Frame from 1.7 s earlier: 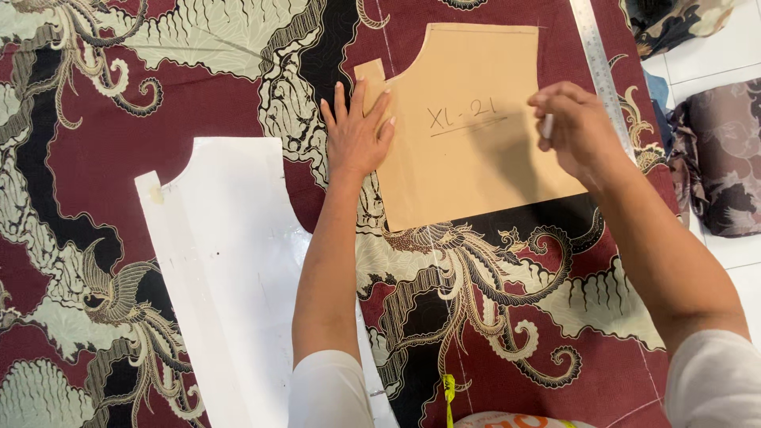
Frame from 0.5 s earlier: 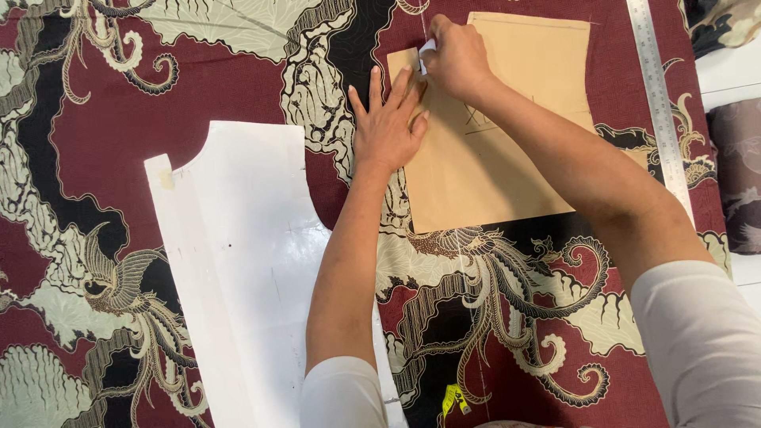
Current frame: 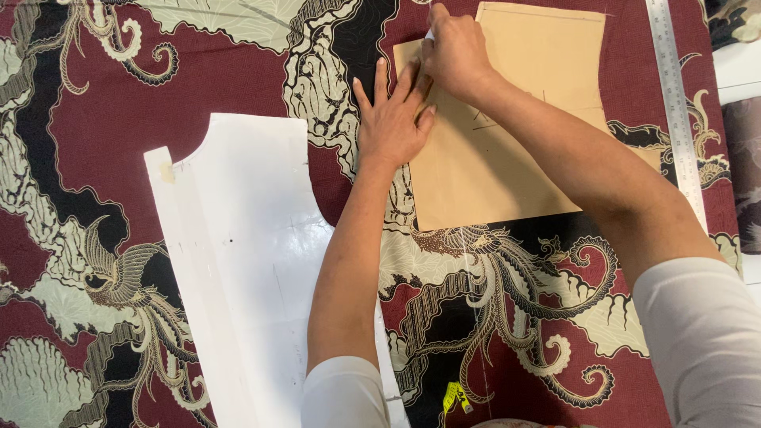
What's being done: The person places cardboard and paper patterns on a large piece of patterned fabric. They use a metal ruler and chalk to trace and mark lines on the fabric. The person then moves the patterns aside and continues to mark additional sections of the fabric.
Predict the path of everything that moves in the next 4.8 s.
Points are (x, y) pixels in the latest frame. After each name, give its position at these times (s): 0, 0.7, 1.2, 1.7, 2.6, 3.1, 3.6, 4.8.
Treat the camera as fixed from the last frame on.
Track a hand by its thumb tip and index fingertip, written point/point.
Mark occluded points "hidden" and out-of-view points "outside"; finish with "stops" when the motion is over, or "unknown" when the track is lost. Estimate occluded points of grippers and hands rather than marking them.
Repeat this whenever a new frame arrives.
white tailor's chalk: (428, 38) (458, 33) (430, 53) (445, 52) hidden hidden hidden (424, 51)
right hand: (433, 39)/(436, 26) (467, 38)/(459, 21) (452, 59)/(434, 49) (468, 51)/(453, 51) (491, 20)/(473, 22) unknown

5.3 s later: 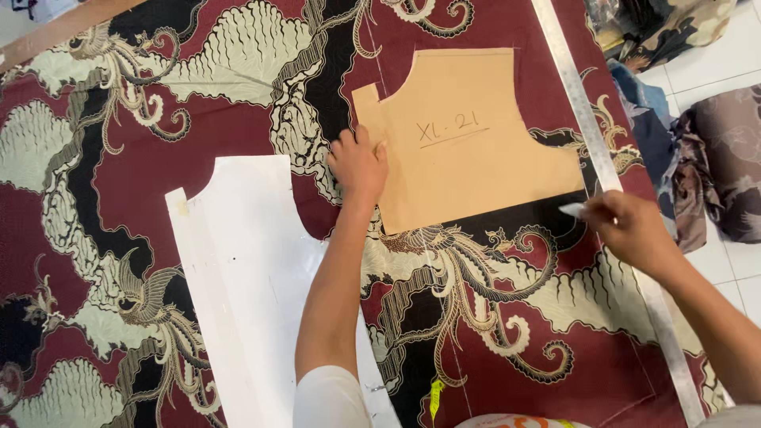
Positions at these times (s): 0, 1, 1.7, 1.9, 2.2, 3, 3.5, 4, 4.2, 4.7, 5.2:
brown cardboard pattern marked XL-21: (454, 143) (277, 310) (283, 365) (281, 373) (263, 382) (274, 373) (275, 379) (275, 375) (275, 385) (268, 380) (268, 380)
long metal ruler: (604, 166) (604, 166) (629, 211) (637, 224) (635, 220) (584, 237) (562, 242) (548, 236) (510, 232) (425, 212) (423, 217)
white tailor's chalk: (573, 209) (710, 378) hidden hidden hidden hidden hidden hidden hidden hidden hidden
left hand: (386, 147)/(363, 131) (255, 386)/(248, 385) outside outside outside outside outside outside outside (402, 385)/(401, 361) (439, 361)/(437, 333)
right hand: (580, 214)/(588, 209) (728, 371)/(715, 359) (686, 427)/(720, 424) outside/(722, 427) outside outside outside outside outside outside outside

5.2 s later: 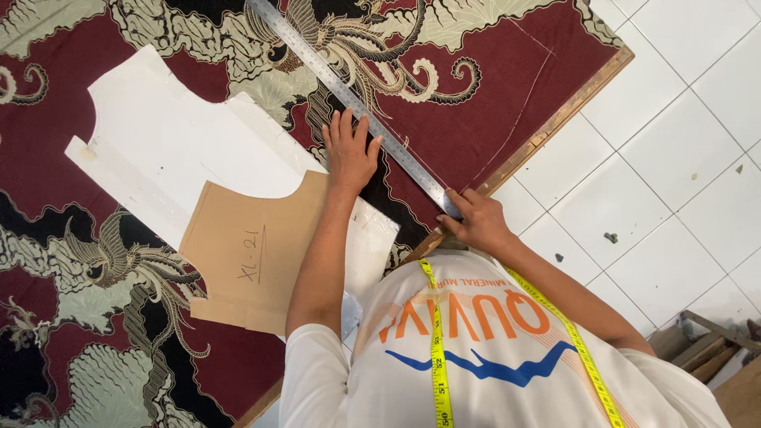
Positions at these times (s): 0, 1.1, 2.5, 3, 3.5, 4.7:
long metal ruler: (333, 83) (363, 111) (323, 76) (327, 75) (369, 119) (289, 36)
left hand: (380, 138)/(365, 116) (383, 136)/(366, 114) (387, 141)/(366, 115) (387, 141)/(366, 115) (388, 139)/(367, 113) (319, 74)/(299, 49)
right hand: (443, 219)/(449, 190) (465, 233)/(467, 210) (464, 232)/(466, 210) (463, 233)/(465, 209) (463, 231)/(466, 210) (430, 124)/(428, 123)

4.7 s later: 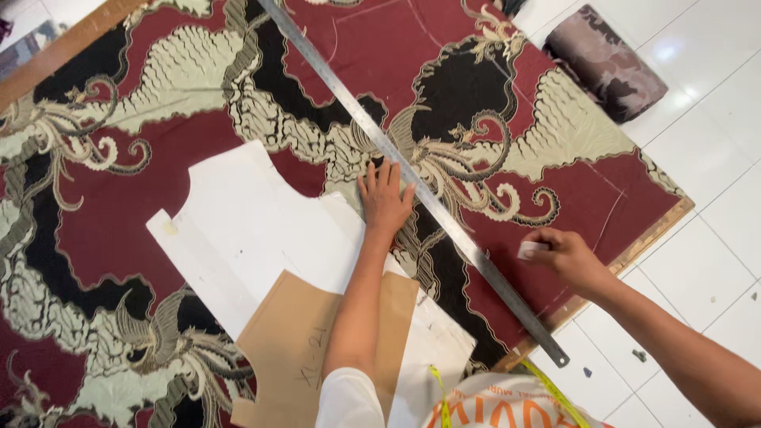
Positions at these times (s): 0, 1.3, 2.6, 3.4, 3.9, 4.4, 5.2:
white tailor's chalk: (531, 250) (313, 55) (384, 138) (372, 129) (439, 207) (501, 257) (528, 267)
left hand: (413, 186)/(397, 163) (408, 181)/(388, 160) (411, 186)/(395, 162) (365, 131)/(365, 120) (376, 133)/(366, 122) (382, 139)/(371, 122) (438, 208)/(427, 185)
right hand: (527, 249)/(521, 246) (315, 57)/(314, 44) (385, 139)/(383, 128) (379, 139)/(379, 132) (442, 216)/(441, 210) (510, 265)/(505, 248) (531, 274)/(532, 259)

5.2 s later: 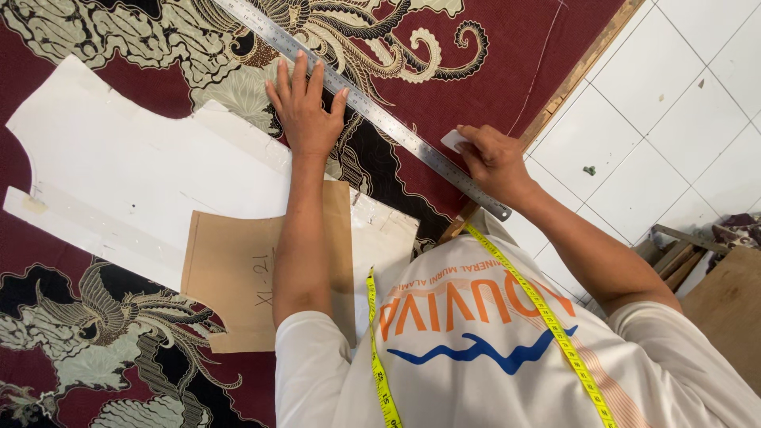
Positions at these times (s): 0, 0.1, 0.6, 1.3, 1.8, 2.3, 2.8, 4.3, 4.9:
brown cardboard pattern marked XL-21: (264, 276) (264, 276) (264, 276) (264, 276) (264, 276) (264, 276) (264, 276) (264, 276) (282, 267)
long metal ruler: (333, 83) (333, 83) (333, 83) (333, 83) (372, 110) (341, 93) (312, 150) (207, 327) (238, 361)
white tailor's chalk: (454, 140) (436, 138) (367, 112) hidden hidden (498, 227) (542, 192) (460, 216) (324, 166)
left hand: (345, 91)/(321, 63) (344, 91)/(321, 63) (346, 91)/(320, 63) (345, 90)/(321, 64) (342, 88)/(318, 62) (396, 121)/(375, 118) (369, 190)/(361, 181) (307, 358)/(303, 364) (335, 355)/(323, 369)
right hand: (459, 147)/(456, 130) (445, 145)/(441, 128) (375, 121)/(368, 106) (452, 181)/(442, 166) (504, 217)/(507, 211) (503, 225)/(507, 224) (545, 186)/(549, 182) (457, 214)/(455, 205) (336, 187)/(317, 165)

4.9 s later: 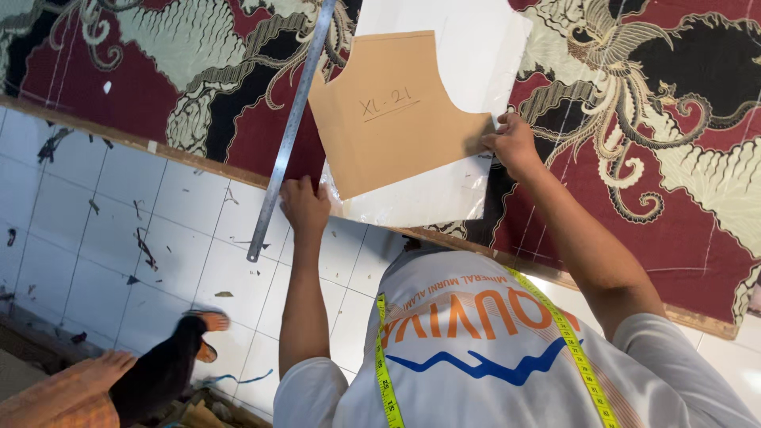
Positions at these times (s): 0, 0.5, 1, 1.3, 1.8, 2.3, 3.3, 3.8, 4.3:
brown cardboard pattern marked XL-21: (392, 117) (402, 121) (454, 100) (443, 117) (384, 134) (222, 52) outside outside outside
white paper shirt pattern: (464, 71) (466, 73) (446, 13) (431, 22) (410, 56) (320, 66) outside outside outside
white tailor's chalk: (498, 124) hidden hidden hidden hidden hidden (112, 66) hidden hidden
left hand: (321, 186)/(304, 179) (343, 194)/(330, 199) (371, 206)/(377, 188) (359, 221)/(368, 202) (196, 246)/(238, 218) (132, 291)/(150, 276) (13, 252)/(18, 253) outside outside
right hand: (484, 138)/(495, 119) (495, 134)/(503, 136) (534, 155)/(540, 156) (530, 160)/(531, 155) (470, 192)/(465, 159) (336, 156)/(338, 130) (101, 31)/(95, 29) outside outside

